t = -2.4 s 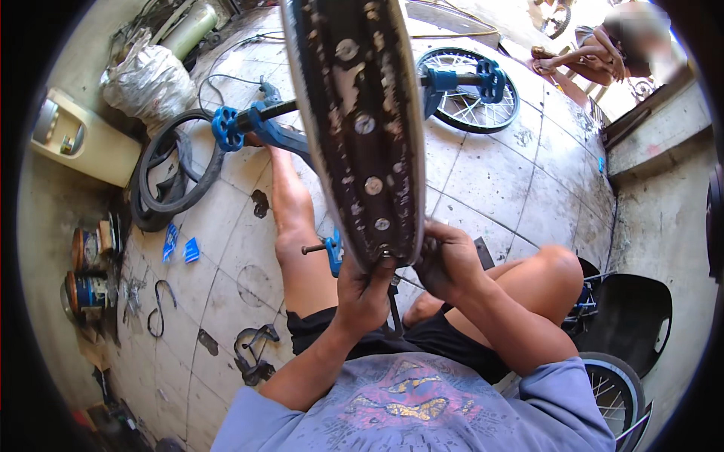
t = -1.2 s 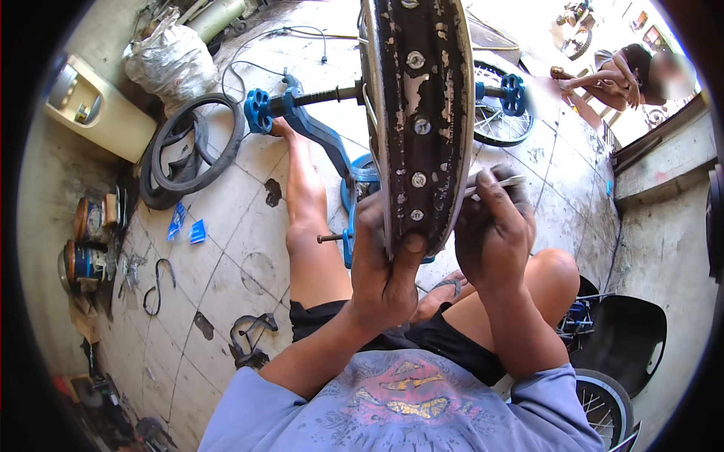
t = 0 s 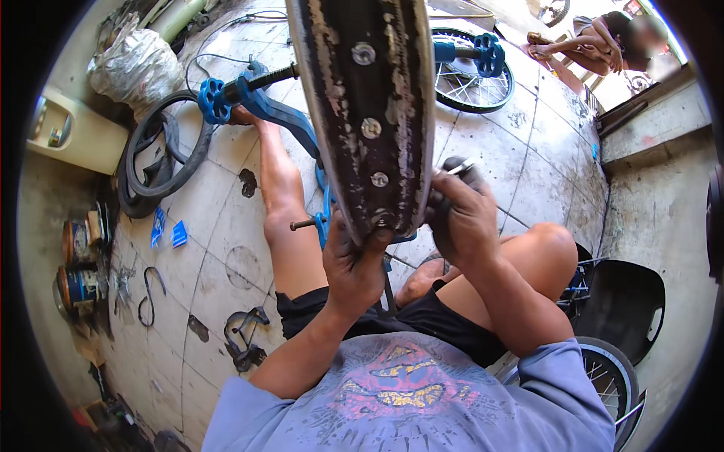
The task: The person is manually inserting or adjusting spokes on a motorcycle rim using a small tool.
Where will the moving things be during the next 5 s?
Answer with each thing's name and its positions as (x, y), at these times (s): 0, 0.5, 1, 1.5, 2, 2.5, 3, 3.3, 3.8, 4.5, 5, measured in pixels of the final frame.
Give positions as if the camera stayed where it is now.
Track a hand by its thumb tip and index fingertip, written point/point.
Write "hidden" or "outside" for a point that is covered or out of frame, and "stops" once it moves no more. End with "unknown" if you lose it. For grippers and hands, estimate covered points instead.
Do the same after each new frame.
worn black spoked motorcycle wheel: (368, 107) (378, 97) (365, 101) (376, 108) (398, 115) (400, 120) (404, 120) (404, 121) (412, 127) (408, 126) (420, 121)
small steel spoke wrench: (457, 171) (492, 163) (440, 146) (483, 163) (495, 158) (499, 157) (486, 167) (484, 168) hidden hidden hidden
left hand: (384, 232)/(373, 207) (387, 230)/(365, 189) (384, 220)/(369, 191) (387, 232)/(339, 187) (375, 236)/(368, 220) (386, 256)/(353, 227) (371, 240)/(362, 218) (374, 236)/(364, 219) (381, 253)/(358, 235) (379, 253)/(362, 239) (372, 239)/(361, 221)
right hand: (435, 169)/(435, 171) (490, 153)/(495, 143) (437, 145)/(429, 148) (467, 155)/(483, 138) (482, 153)/(488, 139) (480, 156)/(478, 143) (472, 163)/(458, 155) (470, 164)/(455, 159) (476, 161)/(464, 152) (461, 167)/(451, 157) (457, 174)/(445, 161)

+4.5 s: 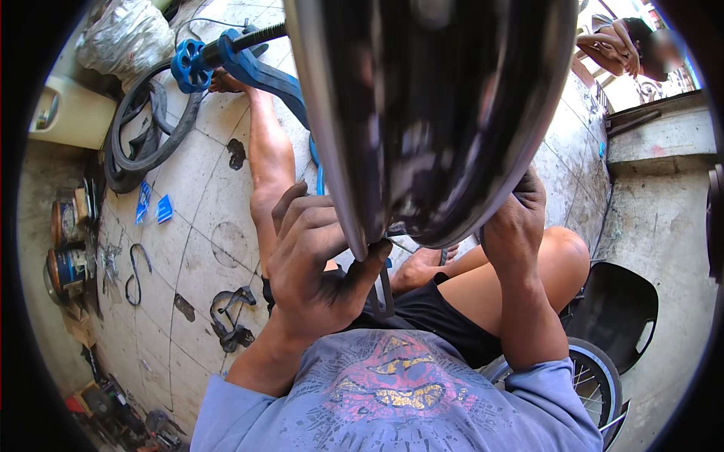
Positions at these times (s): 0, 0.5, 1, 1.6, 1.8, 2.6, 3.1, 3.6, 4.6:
worn black spoked motorcycle wheel: (428, 102) (434, 97) (432, 92) (410, 13) (412, 18) (424, 43) (378, 53) (380, 77) (395, 92)
small steel spoke wrench: hidden hidden hidden (426, 161) (430, 185) (478, 202) (473, 162) hidden hidden
left hand: (381, 250)/(363, 236) (370, 226)/(359, 205) (371, 217)/(362, 196) (415, 231)/(380, 187) (420, 228)/(392, 183) (405, 227)/(380, 200) (398, 212)/(366, 167) (390, 226)/(343, 173) (390, 231)/(356, 190)
right hand: (487, 157)/(472, 143) (480, 166)/(465, 148) (481, 172)/(477, 129) (455, 179)/(438, 159) (477, 186)/(452, 158) (428, 209)/(425, 191) (442, 184)/(439, 152) (462, 184)/(457, 152) (446, 197)/(469, 163)

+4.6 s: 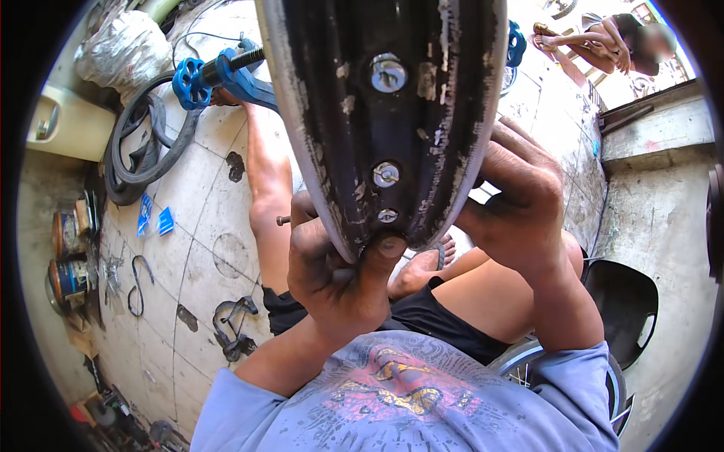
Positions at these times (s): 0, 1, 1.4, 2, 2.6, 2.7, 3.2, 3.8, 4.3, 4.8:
worn black spoked motorcycle wheel: (385, 107) (435, 105) (434, 105) (434, 106) (427, 107) (417, 106) (285, 102) (308, 59) (321, 45) (297, 51)
small steel spoke wrench: hidden hidden hidden hidden hidden hidden (448, 171) (423, 172) (432, 202) (418, 169)
left hand: (384, 238)/(351, 201) (382, 248)/(363, 224) (368, 234)/(363, 225) (374, 254)/(362, 235) (371, 245)/(362, 228) (365, 235)/(360, 215) (363, 234)/(366, 211) (343, 244)/(313, 221) (344, 236)/(319, 199) (348, 240)/(330, 192)
right hand: (437, 204)/(456, 172) (434, 195)/(445, 181) (435, 191)/(444, 177) (450, 173)/(445, 151) (445, 171)/(441, 146) (449, 168)/(442, 142) (455, 161)/(439, 165) (426, 164)/(428, 153) (406, 215)/(424, 194) (435, 148)/(435, 147)

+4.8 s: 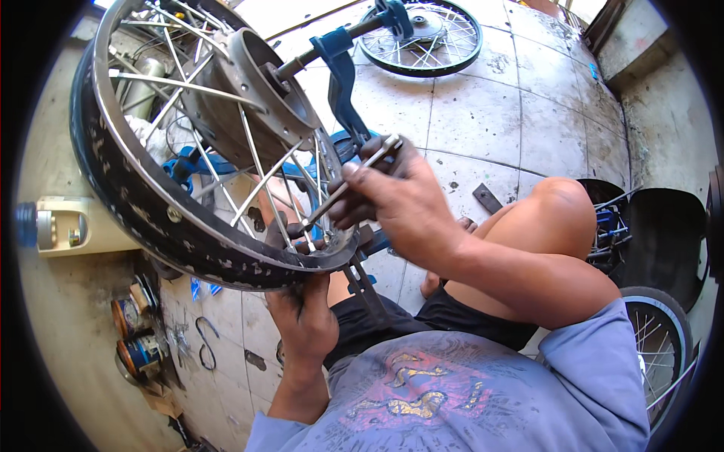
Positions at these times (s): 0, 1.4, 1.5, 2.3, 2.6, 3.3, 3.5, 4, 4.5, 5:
worn black spoked motorcycle wheel: (217, 136) (217, 145) (211, 151) (354, 118) (367, 112) (372, 112) (332, 117) (262, 99) (247, 129) (225, 120)
small steel spoke wrench: (351, 184) (362, 174) (362, 177) hidden hidden hidden hidden (394, 160) (433, 159) (488, 82)
left hand: (318, 265)/(295, 229) (308, 262)/(266, 238) (309, 264)/(267, 239) (345, 252)/(331, 246) (348, 238)/(330, 229) (361, 247)/(344, 238) (356, 268)/(318, 246) (350, 271)/(315, 245) (346, 291)/(300, 235) (334, 296)/(327, 234)
right hand: (354, 160)/(365, 155) (343, 159)/(359, 130) (346, 160)/(362, 132) (408, 150)/(410, 136) (406, 147)/(401, 142) (394, 160)/(386, 159) (399, 147)/(388, 167) (398, 168)/(388, 143) (435, 57)/(426, 60) (513, 48)/(510, 53)

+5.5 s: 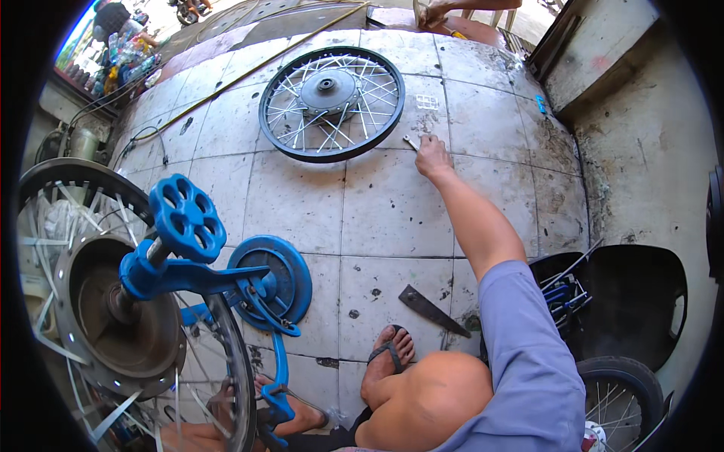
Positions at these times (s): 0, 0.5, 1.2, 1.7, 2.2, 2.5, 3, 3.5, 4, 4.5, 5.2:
worn black spoked motorcycle wheel: (122, 311) (107, 320) (119, 313) (115, 333) (124, 333) (116, 333) (116, 329) (116, 329) (117, 327) (118, 339) (114, 327)
small steel spoke wrench: (414, 145) (432, 203) (276, 313) (287, 320) (289, 327) (282, 330) (278, 331) (279, 324) (283, 325) (287, 318) (274, 315)
left hand: (292, 335)/(286, 305) (263, 403)/(249, 385) (266, 408)/(251, 386) unknown
right hand: (422, 150)/(422, 146) (440, 213)/(440, 221) (276, 353)/(296, 353) (276, 372)/(281, 355) (283, 369)/(288, 352) (275, 366)/(282, 359) (275, 373)/(272, 361) (274, 372)/(280, 357) (278, 369)/(285, 348) (285, 373)/(285, 342) (293, 357)/(289, 336)

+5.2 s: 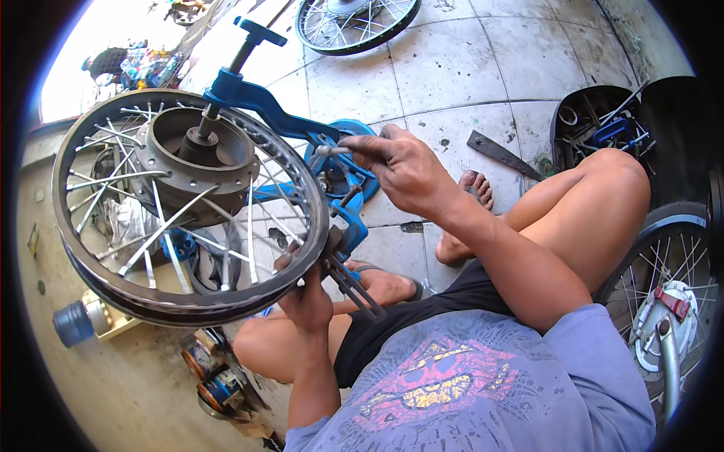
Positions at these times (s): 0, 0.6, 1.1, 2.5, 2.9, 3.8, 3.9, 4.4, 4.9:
worn black spoked motorcycle wheel: (190, 198) (176, 202) (174, 196) (169, 191) (173, 176) (175, 175) (167, 180) (171, 197) (170, 199)
small steel spoke wrench: (342, 149) (297, 245) hidden (245, 199) (351, 141) (277, 209) hidden hidden hidden
left hand: (309, 260)/(298, 251) (256, 289)/(267, 242) (258, 268)/(279, 225) (255, 273)/(237, 235) (239, 256)/(229, 208) (295, 263)/(241, 218) (291, 262)/(232, 221) (281, 266)/(241, 253) (283, 265)/(240, 254)
right hand: (358, 163)/(354, 148) (315, 240)/(307, 228) (302, 224)/(302, 208) (259, 200)/(257, 197) (355, 155)/(355, 141) (271, 200)/(248, 196) (293, 168)/(265, 157) (350, 144)/(331, 134) (369, 170)/(352, 162)

